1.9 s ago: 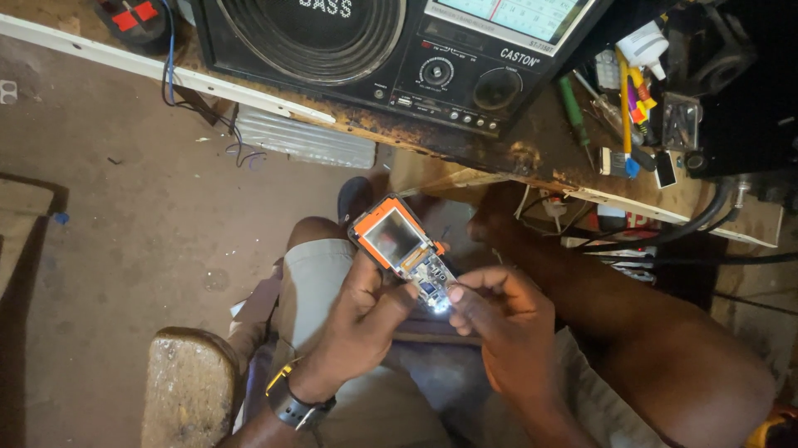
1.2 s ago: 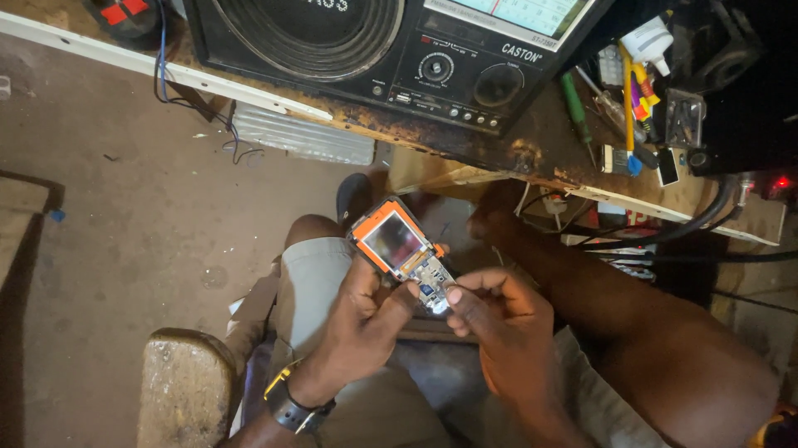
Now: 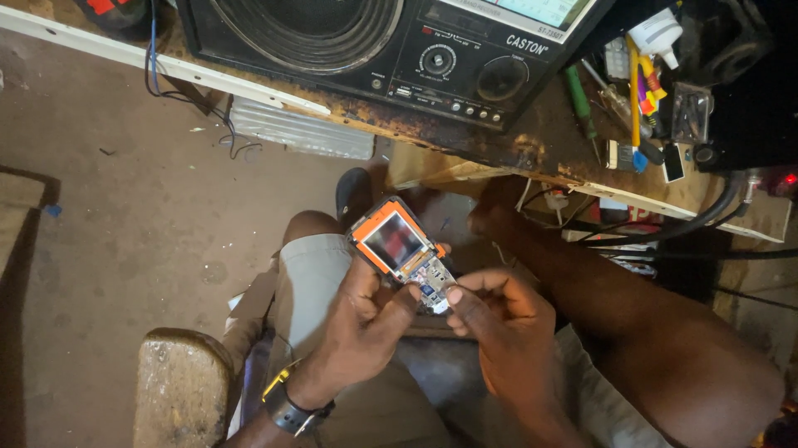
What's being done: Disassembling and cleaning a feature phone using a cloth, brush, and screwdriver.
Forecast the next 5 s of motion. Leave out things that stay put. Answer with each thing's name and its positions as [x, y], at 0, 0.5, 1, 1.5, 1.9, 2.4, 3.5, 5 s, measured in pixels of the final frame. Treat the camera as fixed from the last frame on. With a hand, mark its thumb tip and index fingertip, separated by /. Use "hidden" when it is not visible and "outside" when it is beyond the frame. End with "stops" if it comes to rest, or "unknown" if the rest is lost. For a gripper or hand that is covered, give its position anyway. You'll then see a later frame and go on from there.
right hand: [453, 293]/[457, 287] [453, 293]/[457, 289] [451, 295]/[454, 291] [450, 296]/[456, 291] [467, 290]/[470, 273] [463, 289]/[453, 265] stops

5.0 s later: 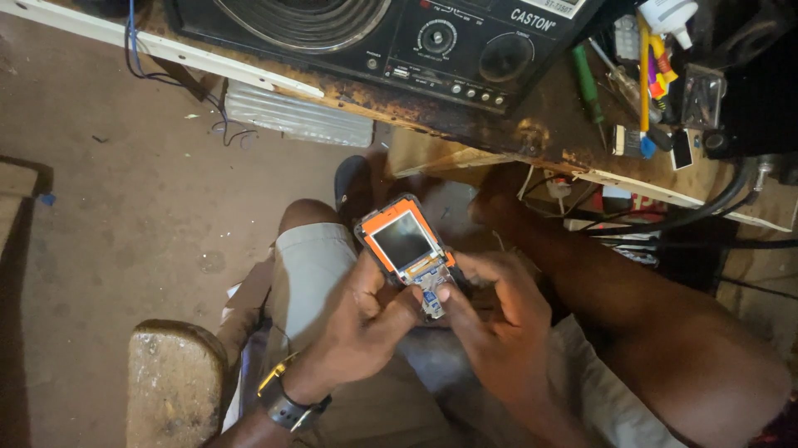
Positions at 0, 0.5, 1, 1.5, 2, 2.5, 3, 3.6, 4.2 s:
left hand: [431, 290]/[433, 252] [431, 286]/[429, 249] [434, 294]/[428, 268] [429, 288]/[425, 251] [426, 282]/[423, 249] [423, 278]/[419, 244] [423, 279]/[420, 240] [422, 277]/[419, 243] [436, 292]/[425, 237]
right hand: [443, 288]/[451, 260] [436, 291]/[448, 261] [450, 283]/[450, 276] [468, 277]/[446, 272] [439, 314]/[440, 262] [435, 311]/[438, 260] [436, 310]/[440, 262] [431, 308]/[438, 262] [438, 302]/[449, 257]

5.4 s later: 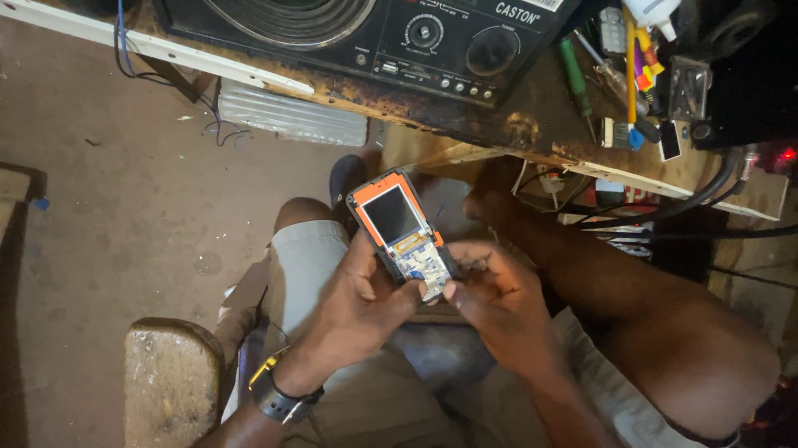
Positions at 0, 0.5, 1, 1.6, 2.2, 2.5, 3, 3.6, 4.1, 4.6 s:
opened orange and black feature phone: [404, 238] [405, 237] [443, 289] [439, 309] [416, 312] [418, 309] [421, 309] [422, 308] [419, 310] [412, 309]
left hand: [425, 282]/[416, 230] [424, 281]/[418, 229] [366, 254]/[419, 245] [437, 300]/[461, 281] [417, 276]/[433, 291] [415, 278]/[429, 283] [424, 282]/[427, 289] [429, 283]/[433, 293] [427, 282]/[429, 292] [423, 274]/[428, 285]
right hand: [445, 290]/[442, 260] [439, 290]/[441, 261] [509, 285]/[479, 266] [504, 258]/[476, 241] [445, 277]/[435, 252] [438, 281]/[432, 250] [442, 275]/[434, 256] [447, 278]/[438, 258] [435, 278]/[432, 266] [447, 284]/[429, 253]

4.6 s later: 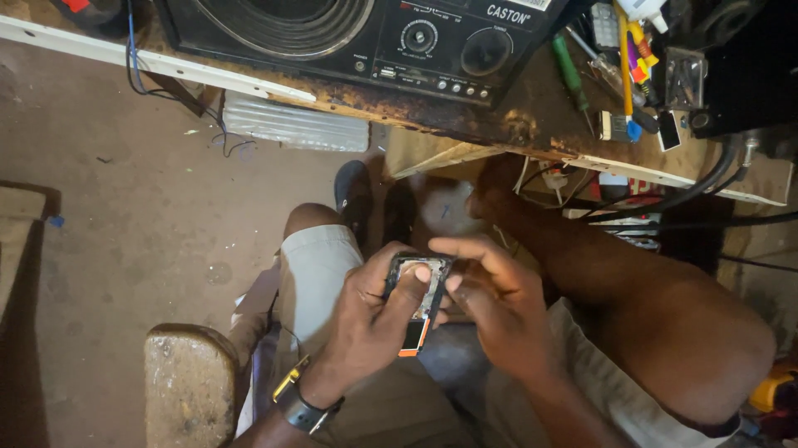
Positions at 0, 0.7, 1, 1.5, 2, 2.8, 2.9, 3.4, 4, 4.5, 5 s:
opened orange and black feature phone: [418, 305] [417, 303] [417, 302] [418, 303] [419, 303] [419, 298] [418, 296] stops
right hand: [451, 279]/[432, 250] [447, 272]/[436, 251] [455, 267]/[436, 246] [452, 270]/[439, 248] [460, 270]/[439, 249] [452, 272]/[454, 266] stops

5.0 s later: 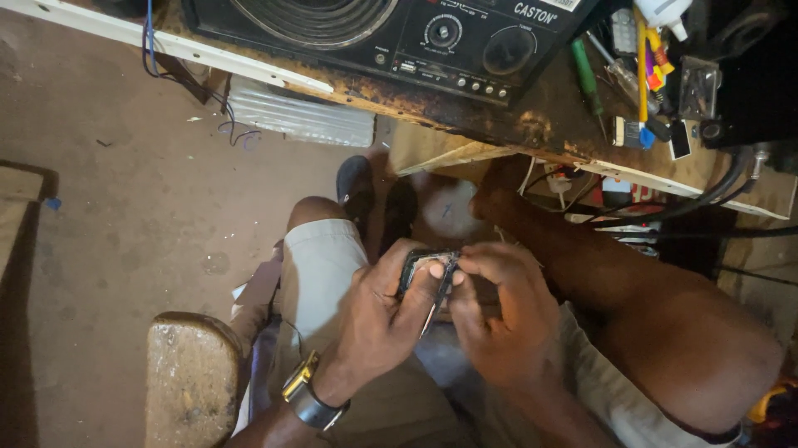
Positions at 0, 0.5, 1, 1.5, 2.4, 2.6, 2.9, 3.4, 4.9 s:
opened orange and black feature phone: [428, 290] [429, 290] [428, 290] [427, 292] [426, 295] [427, 295] [428, 287] [430, 284] [426, 309]

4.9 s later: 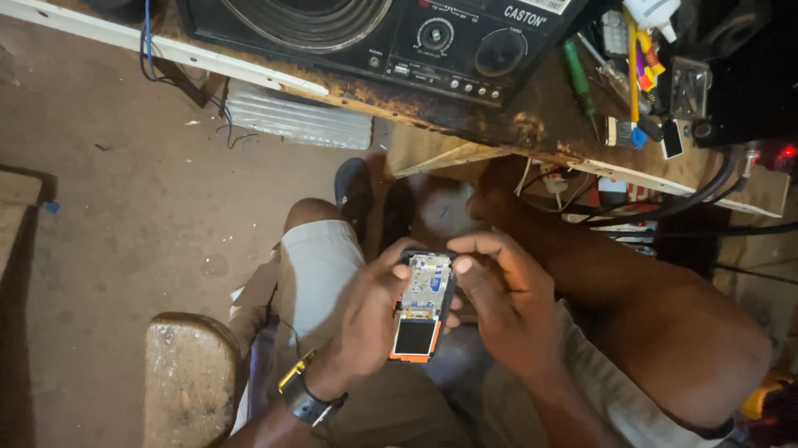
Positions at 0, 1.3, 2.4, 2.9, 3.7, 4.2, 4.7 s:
left hand: [414, 265]/[441, 268] [428, 282]/[446, 252] [438, 282]/[445, 265] [440, 285]/[441, 277] [433, 265]/[447, 276] [439, 279]/[456, 261] [435, 278]/[451, 266]
right hand: [461, 261]/[452, 253] [444, 272]/[452, 232] [451, 265]/[443, 238] [455, 258]/[445, 250] [460, 265]/[438, 251] [464, 263]/[447, 246] [450, 284]/[437, 236]

